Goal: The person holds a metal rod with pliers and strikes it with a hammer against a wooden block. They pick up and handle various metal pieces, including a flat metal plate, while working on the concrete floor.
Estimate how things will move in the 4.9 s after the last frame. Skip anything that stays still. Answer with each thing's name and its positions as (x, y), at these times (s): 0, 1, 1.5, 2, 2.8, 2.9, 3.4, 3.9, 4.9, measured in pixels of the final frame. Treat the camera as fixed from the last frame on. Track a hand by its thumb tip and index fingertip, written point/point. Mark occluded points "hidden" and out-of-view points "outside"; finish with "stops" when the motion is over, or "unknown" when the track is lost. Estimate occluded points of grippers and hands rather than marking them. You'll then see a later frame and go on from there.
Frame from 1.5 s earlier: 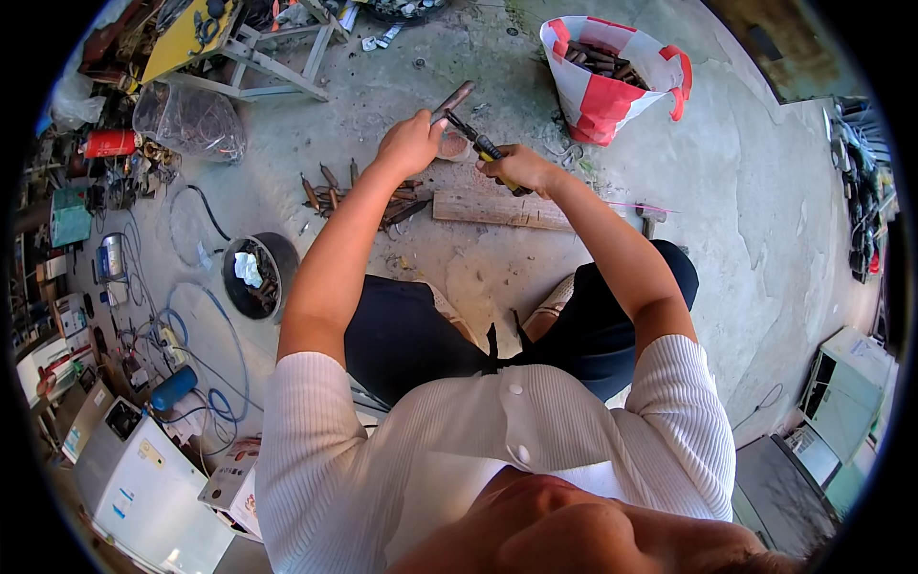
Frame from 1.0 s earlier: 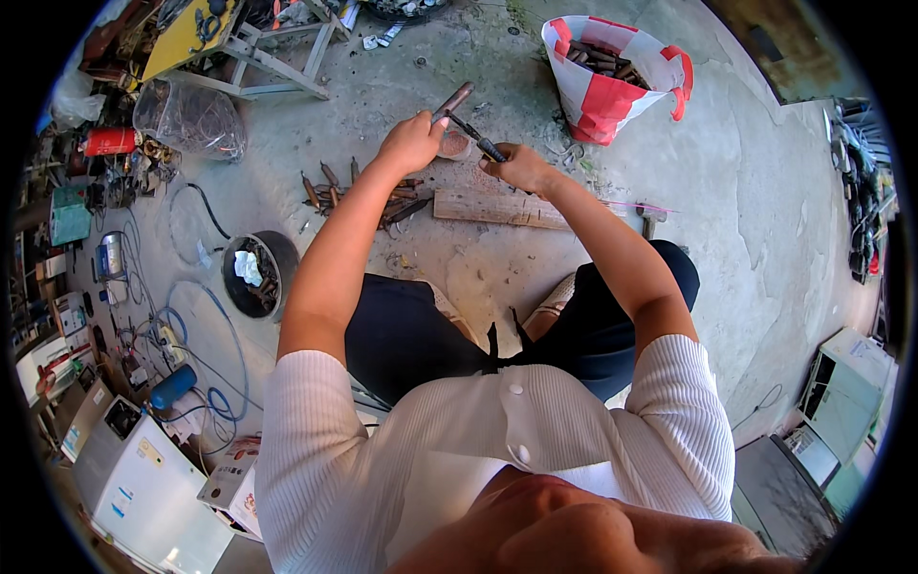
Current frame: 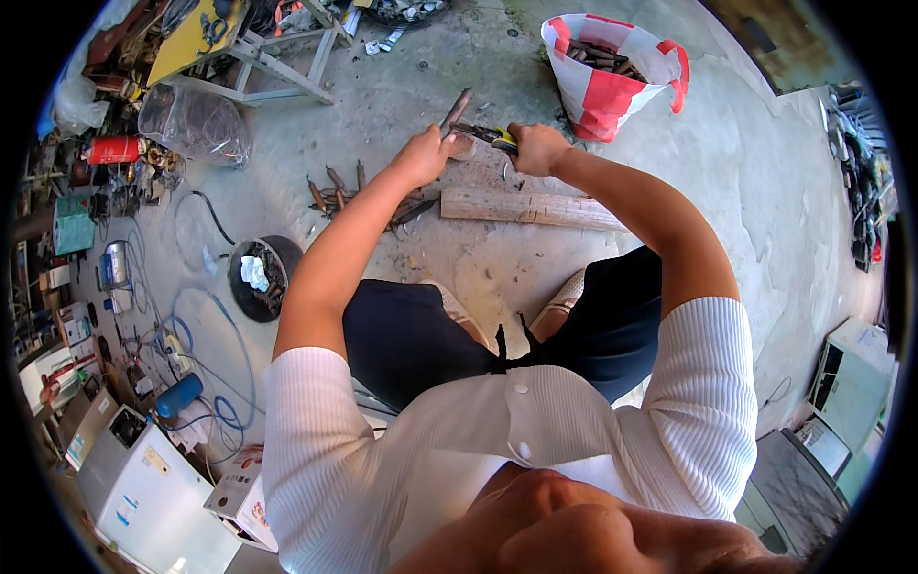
right hand: (516, 154)/(515, 141) (522, 152)/(521, 139) (510, 149)/(506, 139) (498, 157)/(507, 150) (489, 161)/(500, 168) (487, 160)/(498, 168) (493, 162)/(508, 166) (513, 157)/(514, 150) (494, 164)/(499, 159)

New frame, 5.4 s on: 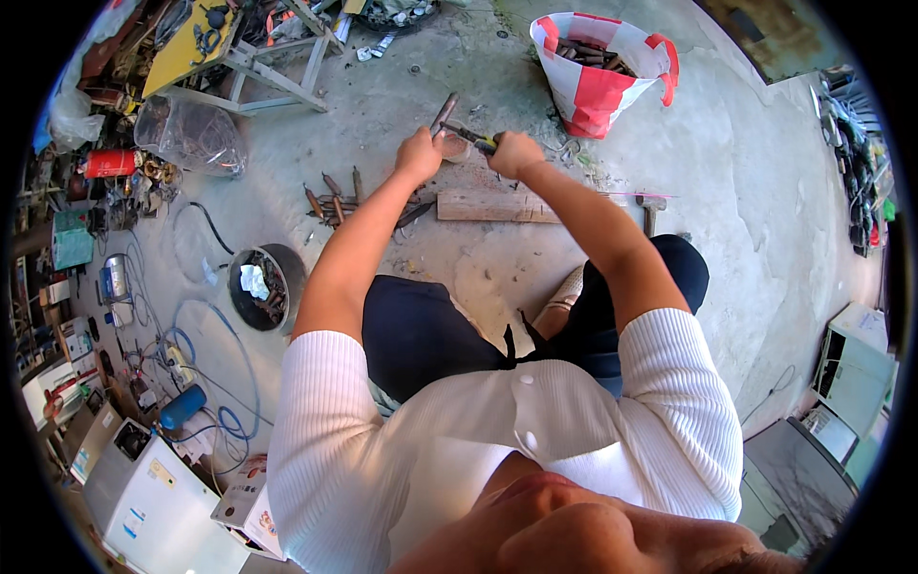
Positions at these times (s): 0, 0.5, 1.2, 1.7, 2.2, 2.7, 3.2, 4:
yellow and black cutting pliers: (482, 142) (493, 133) (494, 141) (490, 141) (491, 142) (493, 138) (500, 153) (478, 137)
right hand: (493, 155)/(497, 151) (497, 147)/(507, 138) (496, 160)/(512, 159) (489, 159)/(508, 166) (490, 158)/(509, 159) (513, 152)/(512, 145) (503, 171)/(517, 160) (470, 149)/(486, 148)

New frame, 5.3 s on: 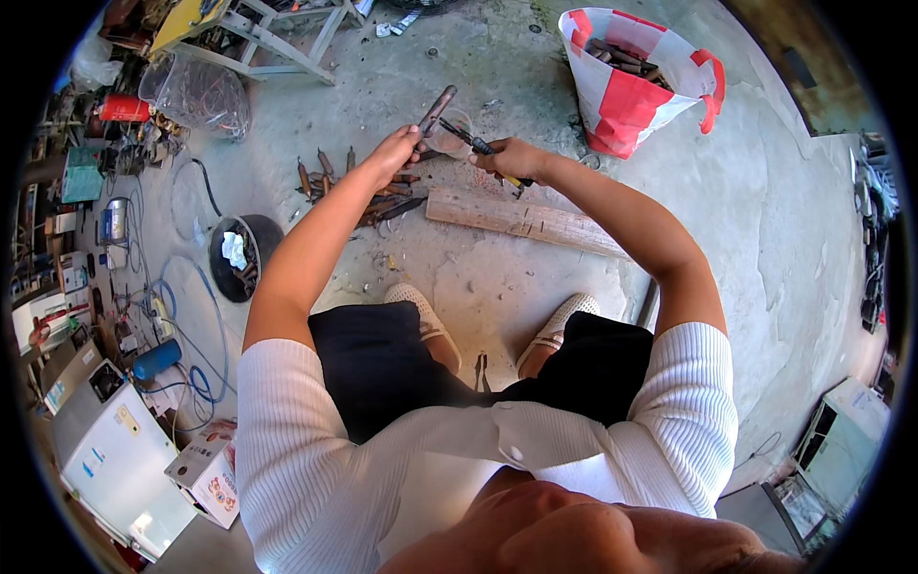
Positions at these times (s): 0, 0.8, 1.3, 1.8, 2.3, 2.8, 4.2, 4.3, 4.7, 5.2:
yellow and black cutting pliers: (480, 146) (479, 140) (479, 141) (481, 143) (481, 143) (482, 147) (490, 140) (491, 134) (490, 137) (528, 185)
left hand: (418, 129)/(428, 137) (421, 128)/(420, 134) (432, 130)/(419, 131) (433, 133)/(421, 128) (435, 129)/(421, 123) (435, 138)/(421, 142) stops
right hand: (468, 161)/(486, 170) (471, 157)/(483, 164) (469, 158)/(484, 168) (468, 159)/(487, 171) (466, 156)/(485, 171) (478, 162)/(497, 162) (492, 152)/(501, 148) (496, 146)/(503, 140) (489, 155)/(501, 146) (508, 195)/(550, 174)

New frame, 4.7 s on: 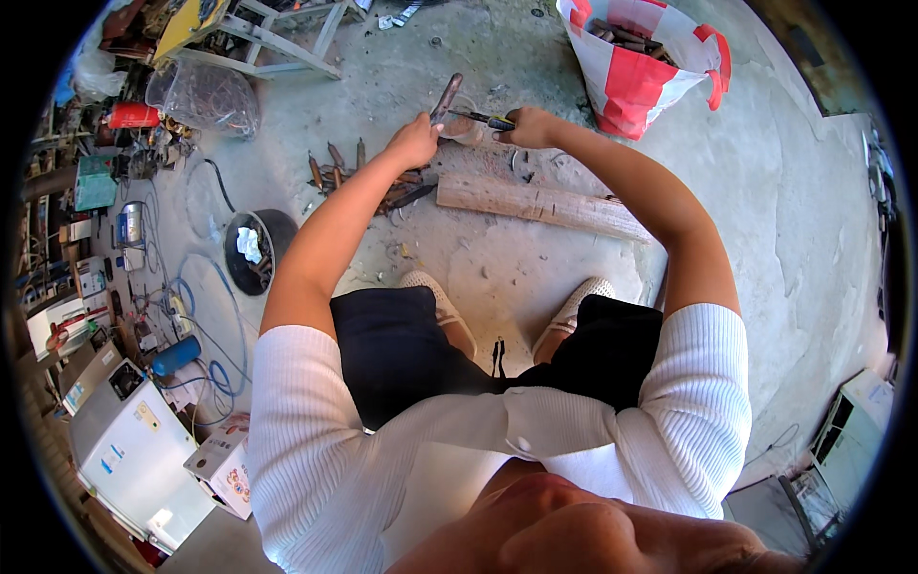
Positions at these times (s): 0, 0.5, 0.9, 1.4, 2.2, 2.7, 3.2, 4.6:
yellow and black cutting pliers: (495, 122) (537, 169) stops
left hand: (439, 125)/(425, 127) (442, 128)/(426, 129) (436, 129)/(422, 125) (436, 117)/(426, 116) (435, 124)/(422, 122) (424, 126)/(422, 116) (448, 124)/(439, 112) (397, 142)/(384, 114)
right hand: (496, 140)/(508, 131) (518, 180)/(560, 158) (480, 104)/(494, 84) (456, 111)/(470, 108) (456, 105)/(468, 96) (457, 99)/(470, 100) (455, 116)/(459, 106) (456, 112)/(460, 103)

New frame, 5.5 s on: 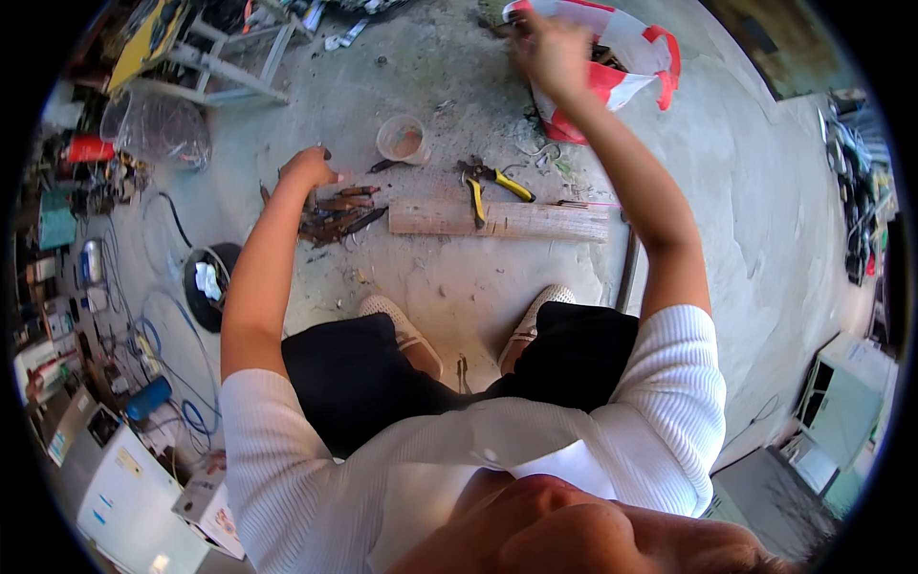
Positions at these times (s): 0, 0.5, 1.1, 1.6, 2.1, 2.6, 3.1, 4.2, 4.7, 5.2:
yellow and black cutting pliers: (486, 182) (486, 182) (490, 181) (479, 157) (442, 141) (439, 146) (488, 155) (461, 171) stops
short copper tube with narrow tip: (382, 165) (382, 165) (361, 159) (346, 147) (421, 157) (416, 158) (384, 131) (406, 140) stops
left hand: (337, 180)/(324, 156) (374, 177)/(371, 164) (367, 164)/(370, 165) (347, 150)/(366, 146) (421, 164)/(441, 158) (418, 163)/(440, 156) (393, 137)/(402, 133) (413, 155)/(412, 148) stops
right hand: (513, 34)/(525, 23) (561, 108)/(561, 97) (505, 187)/(512, 171) (504, 153)/(512, 144) (459, 178)/(480, 132) (458, 196)/(462, 124) (505, 178)/(499, 142) (469, 205)/(468, 188) stops

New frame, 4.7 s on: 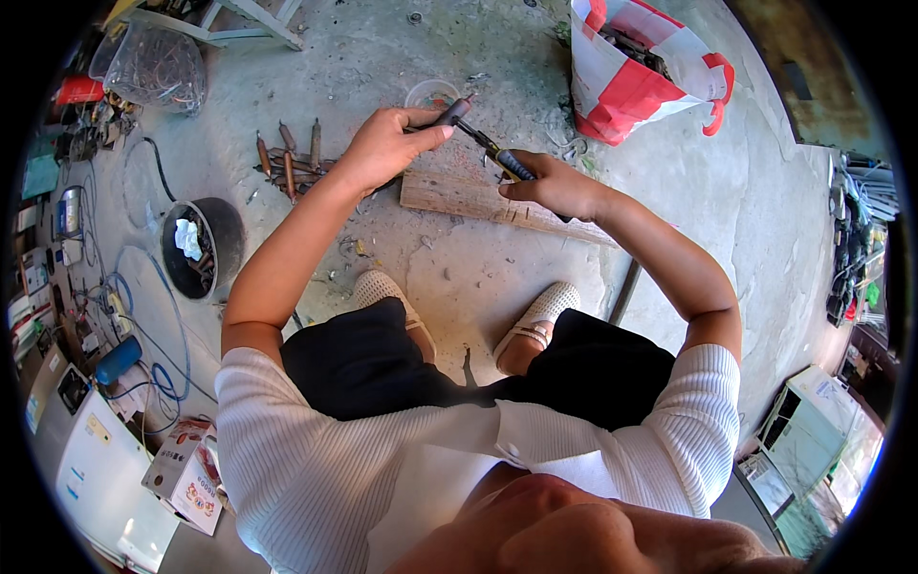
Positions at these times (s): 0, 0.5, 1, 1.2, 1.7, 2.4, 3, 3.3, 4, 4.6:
yellow and black cutting pliers: (502, 156) (502, 156) (500, 156) (500, 157) (499, 159) (485, 144) (467, 142) (464, 142) (465, 143) (472, 150)
short copper tube with narrow tip: (452, 115) (451, 116) (453, 114) (453, 115) (452, 117) (460, 87) (434, 86) (431, 86) (438, 88) (455, 96)
left hand: (448, 130)/(447, 124) (449, 130)/(447, 124) (451, 126)/(447, 127) (450, 127)/(448, 129) (450, 128)/(449, 128) (517, 212)/(513, 204) (521, 213)/(505, 183) (515, 213)/(489, 173) (507, 225)/(480, 181) (500, 224)/(483, 185)
right hand: (502, 189)/(500, 172) (500, 193)/(495, 170) (501, 193)/(495, 172) (501, 195)/(496, 174) (500, 196)/(499, 179) (470, 154)/(471, 166) (447, 165)/(447, 160) (451, 172)/(451, 164) (463, 173)/(457, 161) (460, 176)/(461, 162)

